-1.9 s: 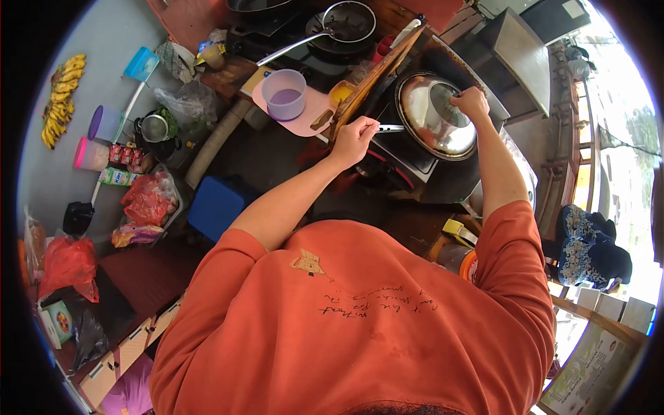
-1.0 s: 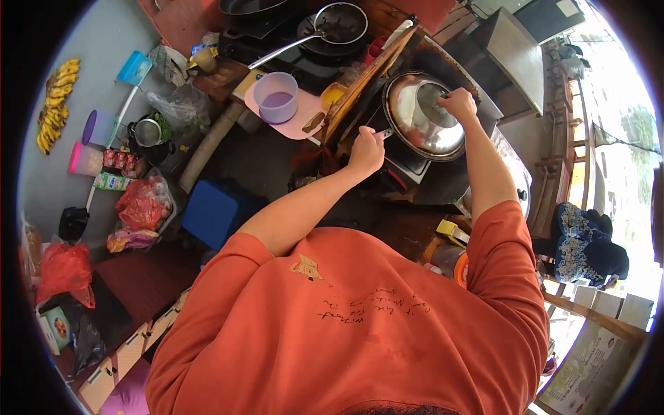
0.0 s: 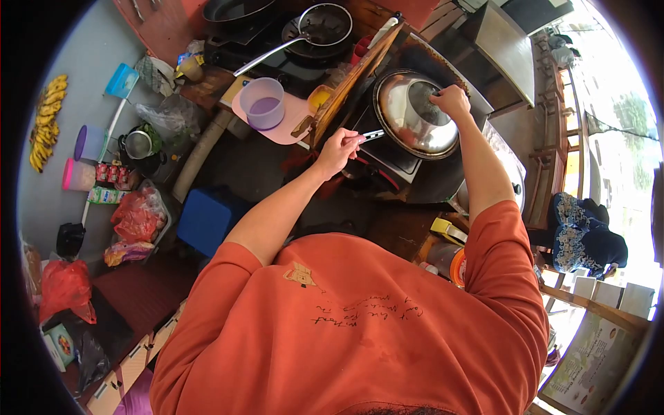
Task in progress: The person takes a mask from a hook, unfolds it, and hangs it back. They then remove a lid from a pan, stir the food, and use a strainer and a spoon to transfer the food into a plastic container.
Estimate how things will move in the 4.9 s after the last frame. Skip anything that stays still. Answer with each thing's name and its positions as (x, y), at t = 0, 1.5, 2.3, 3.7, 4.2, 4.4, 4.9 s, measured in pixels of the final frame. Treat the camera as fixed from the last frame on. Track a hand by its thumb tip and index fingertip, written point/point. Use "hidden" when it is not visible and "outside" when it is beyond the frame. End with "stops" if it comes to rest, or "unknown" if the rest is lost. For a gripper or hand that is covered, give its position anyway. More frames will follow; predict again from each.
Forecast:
domed steel and glass pan lid: (418, 114) (425, 114) (413, 114) (439, 99) (438, 110) (423, 119) (420, 110)
metal spatula with pink handle: (373, 135) (362, 107) (367, 131) stops
left hand: (360, 137)/(359, 134) (341, 121)/(337, 114) (357, 142)/(344, 127) (238, 258)/(237, 252) (205, 273)/(204, 269) (210, 274)/(206, 269) (228, 298)/(227, 300)
right hand: (432, 96)/(441, 96) (440, 95)/(449, 92) (428, 97)/(438, 92) (453, 76)/(464, 78) (455, 86)/(469, 91) (441, 96)/(458, 94) (434, 89)/(446, 86)

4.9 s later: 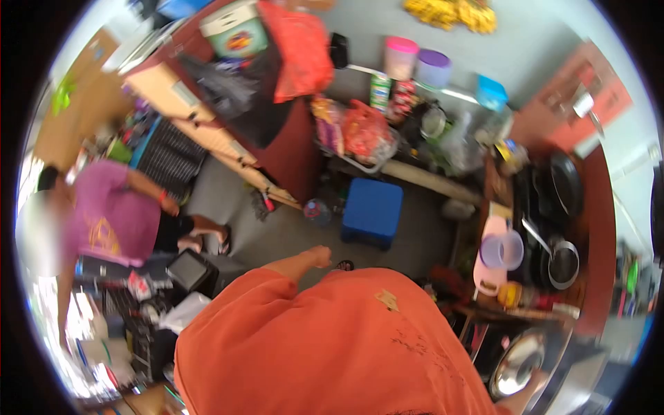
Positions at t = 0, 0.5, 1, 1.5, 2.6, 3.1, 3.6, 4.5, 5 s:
domed steel and glass pan lid: (519, 364) (524, 345) (525, 347) (526, 349) (521, 363) (517, 372) (532, 379) (533, 389) (570, 307)
long-handled metal strainer: (551, 251) (551, 251) (551, 251) (551, 251) (551, 251) (550, 258) (560, 249) (565, 245) (601, 212)
left hand: (328, 261)/(323, 259) (340, 270)/(334, 268) unknown
right hand: (537, 366)/(540, 372) (536, 343)/(538, 351) unknown

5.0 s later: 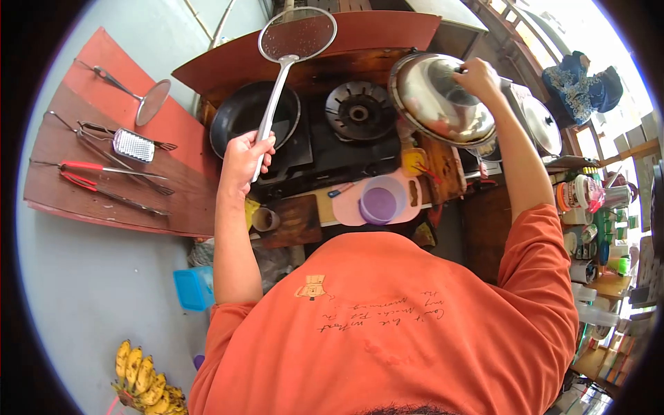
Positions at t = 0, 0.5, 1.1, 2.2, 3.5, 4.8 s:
domed steel and glass pan lid: (444, 100) (279, 119) (259, 118) stops
metal spatula with pink handle: (482, 165) (482, 165) (482, 165) (482, 157) (532, 158) (515, 169)
long-handled metal strainer: (287, 60) (244, 57) (239, 64) (439, 86) (478, 143) (470, 119)
left hand: (274, 135)/(275, 133) (223, 126)/(225, 131) (228, 132)/(231, 133) (409, 123)/(411, 112) (476, 156)/(475, 157) (447, 142)/(451, 139)
right hand: (458, 72)/(464, 71) (271, 96)/(279, 91) (243, 104)/(245, 96) (495, 173)/(482, 178) (550, 164)/(545, 171) (525, 180)/(519, 189)

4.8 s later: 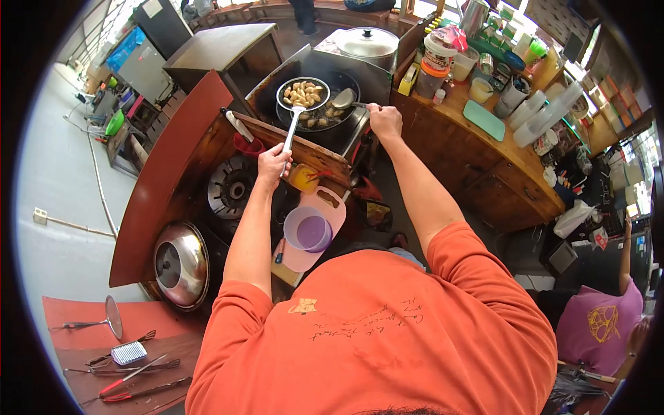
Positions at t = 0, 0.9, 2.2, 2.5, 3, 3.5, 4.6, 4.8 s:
metal spatula with pink handle: (356, 104) (347, 116) (335, 112) (328, 101) (309, 93) (296, 106) (315, 113) (316, 108)
long-handled metal strainer: (298, 110) (351, 93) hidden (365, 82) (368, 82) (369, 78) (377, 82) (374, 84)
left hand: (291, 149)/(292, 143) (357, 111)/(339, 124) (337, 128)/(336, 125) (325, 110)/(324, 103) (296, 85)/(291, 84) (286, 98)/(282, 96) (304, 117)/(304, 115) (304, 114)/(302, 114)
right hand: (371, 101)/(377, 111) (365, 126)/(367, 138) unknown

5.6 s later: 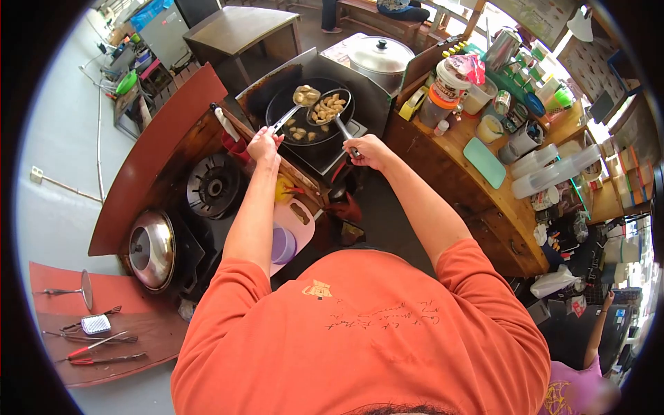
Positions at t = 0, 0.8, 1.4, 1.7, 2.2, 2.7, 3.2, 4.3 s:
metal spatula with pink handle: (289, 113) (275, 135) (302, 134) (300, 123) (289, 116) (294, 112) (267, 132) (299, 115)
long-handled metal strainer: (335, 117) (338, 112) (348, 106) (346, 115) (341, 118) (330, 120) (335, 116) (344, 118)
left hand: (272, 123)/(268, 123) (256, 132)/(253, 129) (287, 133)/(288, 133) (286, 128)/(285, 128) (274, 126)/(270, 125) (273, 126)/(275, 121) (256, 132)/(254, 128) (283, 121)/(280, 119)
right hand: (344, 142)/(346, 146) (347, 138)/(349, 142) (359, 132)/(360, 136) (358, 141)/(358, 145) (350, 144)/(353, 149) (341, 147)/(344, 150) (347, 144)/(347, 148) (362, 150)/(362, 153)

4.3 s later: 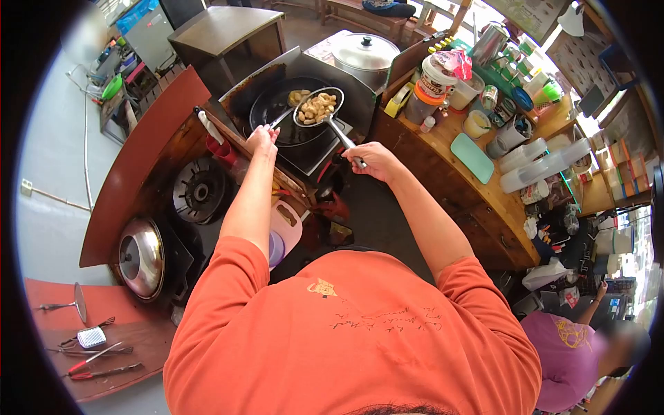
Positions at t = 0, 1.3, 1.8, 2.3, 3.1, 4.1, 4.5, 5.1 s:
metal spatula with pink handle: (282, 116) (277, 110) (280, 113) (264, 141) (267, 130) (270, 104) (269, 114) (266, 113)
long-handled metal strainer: (328, 118) (318, 121) (320, 120) (323, 115) (325, 109) (311, 125) stops
left hand: (266, 123)/(264, 121) (256, 133)/(257, 127) (256, 140)/(258, 132) (247, 147)/(245, 144) (243, 139)/(243, 138) (250, 119)/(249, 113) (243, 135)/(243, 128) (243, 144)/(245, 137)
right hand: (346, 150)/(347, 154) (330, 153)/(330, 156) (332, 153)/(332, 155) (335, 146)/(335, 149) (345, 144)/(344, 148) (333, 161)/(330, 163) stops

